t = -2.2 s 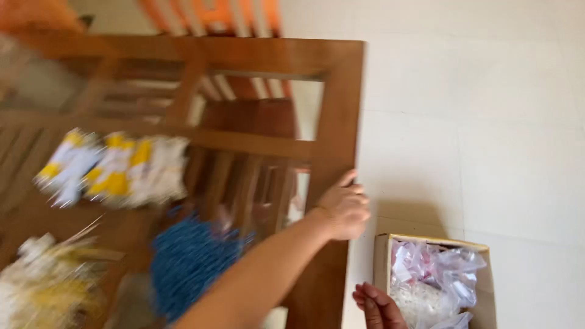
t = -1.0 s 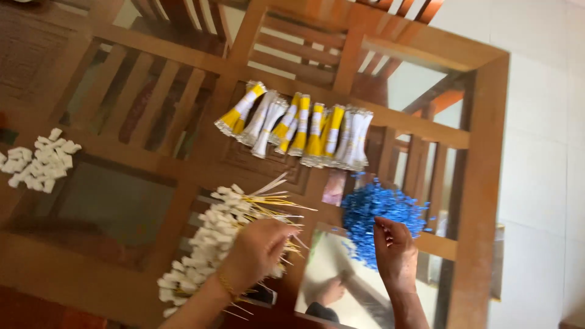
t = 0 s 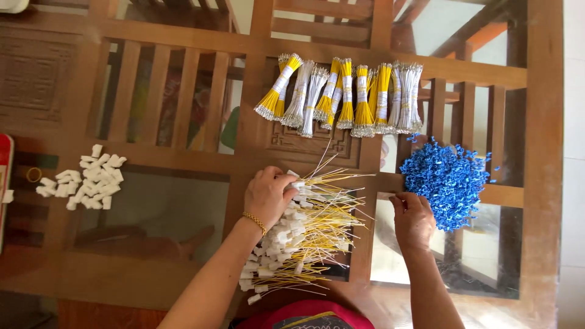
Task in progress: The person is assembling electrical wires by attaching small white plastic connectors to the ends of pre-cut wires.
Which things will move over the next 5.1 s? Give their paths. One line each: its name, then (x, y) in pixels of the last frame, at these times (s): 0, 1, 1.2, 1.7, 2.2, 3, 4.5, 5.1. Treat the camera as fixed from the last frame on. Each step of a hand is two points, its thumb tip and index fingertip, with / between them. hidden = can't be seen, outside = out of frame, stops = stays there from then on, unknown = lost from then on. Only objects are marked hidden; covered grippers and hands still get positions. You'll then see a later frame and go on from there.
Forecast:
pile of yellow and white wires with white connectors: (303, 233) (303, 233) (303, 233) (303, 233) (303, 233) (252, 205) (264, 184) (264, 184)
wire pair with white connector: hidden (221, 206) (215, 201) (221, 201) (194, 197) (145, 210) (140, 241) (140, 241)
left hand: (293, 193)/(294, 183) (273, 213)/(274, 204) (274, 215)/(276, 202) (274, 211)/(278, 199) (256, 207)/(256, 197) (167, 219)/(152, 204) (273, 239)/(260, 231) (276, 204)/(270, 201)
right hand: (393, 199)/(399, 197) (281, 203)/(280, 198) (282, 205)/(281, 201) (277, 208)/(278, 201) (268, 213)/(260, 197) (256, 258)/(251, 233) (358, 208)/(364, 209) (321, 220)/(320, 214)

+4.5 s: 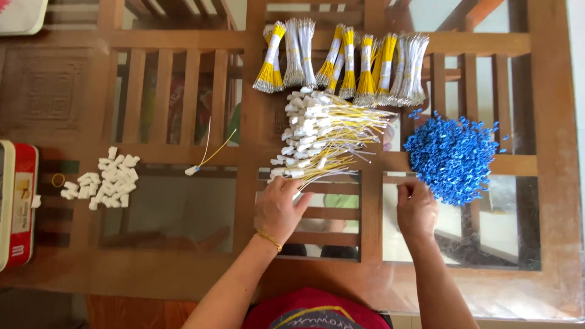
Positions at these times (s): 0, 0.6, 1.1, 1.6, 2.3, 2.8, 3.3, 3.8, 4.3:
wire pair with white connector: hidden (325, 163) (346, 173) (342, 174) (347, 177) (233, 131) (226, 148) (217, 157) (217, 157)
left hand: (313, 196)/(301, 185) (327, 161)/(319, 157) (346, 184)/(347, 171) (338, 185)/(342, 171) (342, 183)/(347, 172) (223, 153)/(222, 144) (211, 166)/(212, 159) (246, 171)/(245, 160) (295, 200)/(291, 195)
right hand: (400, 189)/(407, 190) (372, 188)/(372, 182) (350, 173)/(348, 172) (345, 181)/(344, 171) (347, 185)/(347, 175) (393, 188)/(398, 183) (419, 181)/(425, 184) (408, 176)/(413, 179) (329, 199)/(332, 194)

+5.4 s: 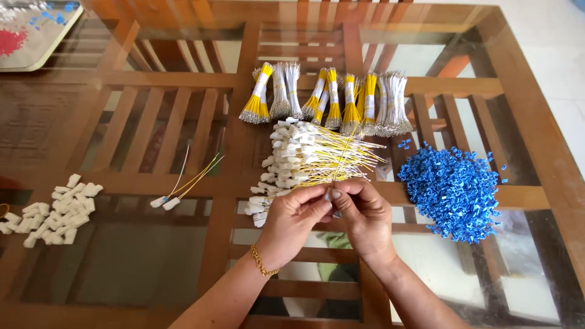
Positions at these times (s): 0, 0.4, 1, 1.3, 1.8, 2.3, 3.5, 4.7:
wire pair with white connector: (329, 193) (332, 181) (328, 193) (314, 203) (305, 260) (295, 293) stops
wire pair with white connector: hidden hidden hidden hidden (311, 195) (308, 195) (309, 214) (326, 218)
left hand: (330, 202)/(334, 187) (327, 193)/(329, 176) (324, 195)/(330, 181) (316, 200)/(320, 186) (282, 261)/(289, 238) (281, 212)/(278, 204) (307, 225)/(302, 216) (320, 230)/(321, 216)
right hand: (333, 191)/(335, 189) (331, 187)/(331, 182) (327, 190)/(327, 182) (320, 203)/(316, 192) (439, 212)/(440, 205) (422, 210)/(429, 204) (323, 211)/(323, 198) (314, 236)/(309, 224)

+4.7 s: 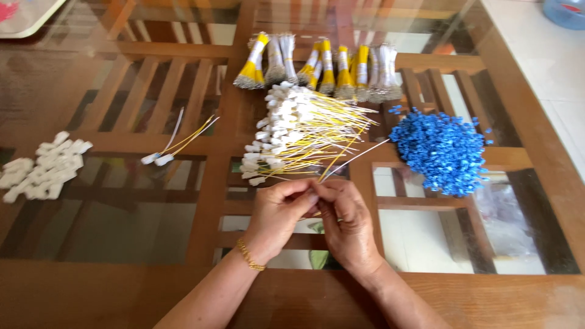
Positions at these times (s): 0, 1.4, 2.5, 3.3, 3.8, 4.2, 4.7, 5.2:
wire pair with white connector: (327, 175) (309, 226) stops
wire pair with white connector: hidden (275, 182) (292, 189) (308, 186) (320, 188) (319, 187) (313, 220) (311, 224)
left hand: (319, 196)/(320, 183) (255, 187)/(258, 176) (299, 197)/(301, 180) (306, 206)/(312, 192) (310, 206)/(318, 194) (310, 201)/(319, 189) (280, 220)/(289, 217) (269, 194)/(266, 179)
right hand: (314, 198)/(310, 184) (363, 181)/(358, 174) (299, 190)/(301, 180) (311, 206)/(305, 188) (316, 207)/(312, 190) (319, 208)/(312, 187) (411, 173)/(412, 169) (413, 177)/(413, 171)

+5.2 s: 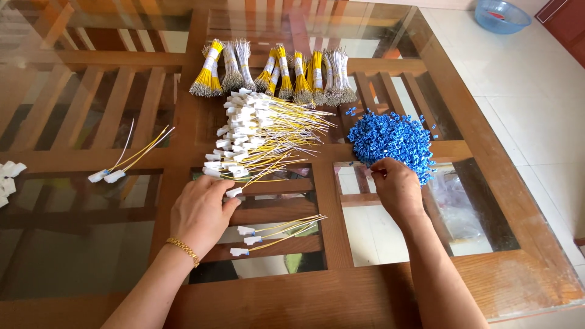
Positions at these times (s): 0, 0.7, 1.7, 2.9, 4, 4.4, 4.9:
wire pair with white connector: (256, 177) (261, 168) (276, 185) (264, 188) (244, 231) stops
wire pair with white connector: hidden hidden hidden hidden (264, 169) (264, 170) (252, 165)
left hand: (236, 202)/(232, 187) (244, 196)/(245, 178) (281, 199)/(280, 188) (263, 201)/(268, 192) (234, 176)/(232, 168) (241, 177)/(238, 169) (234, 175)/(234, 165)
right hand: (374, 174)/(374, 169) (334, 166)/(337, 167) (288, 191)/(287, 185) (267, 207)/(264, 193) (341, 170)/(347, 168) (300, 181)/(302, 175) (272, 187)/(274, 181)

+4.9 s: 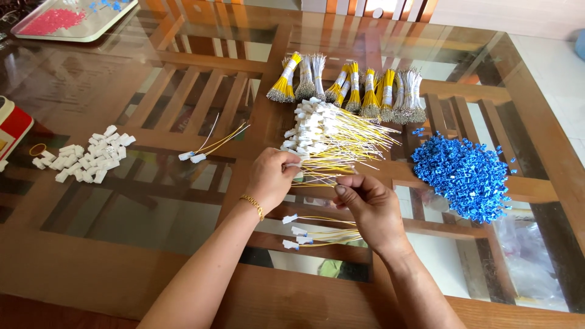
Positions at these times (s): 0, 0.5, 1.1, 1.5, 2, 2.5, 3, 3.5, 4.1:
wire pair with white connector: (315, 166) (329, 182) (354, 180) (357, 184) (348, 216) (335, 223) stops
wire pair with white connector: hidden hidden hidden hidden hidden hidden (317, 174) (339, 169) (350, 181)
left hand: (297, 172)/(298, 164) (329, 192)/(332, 183) (336, 195)/(338, 186) (337, 196)/(340, 189) (303, 217)/(307, 216) (281, 186)/(280, 177) (300, 181)/(296, 175) (318, 185)/(321, 169) (332, 189)/(339, 177)
right hand: (336, 189)/(338, 184) (332, 189)/(334, 183) (336, 197)/(336, 185) (338, 197)/(339, 188) (425, 188)/(425, 182) (418, 185)/(424, 185) (408, 197)/(411, 190) (386, 186)/(379, 188) (357, 195)/(352, 187)

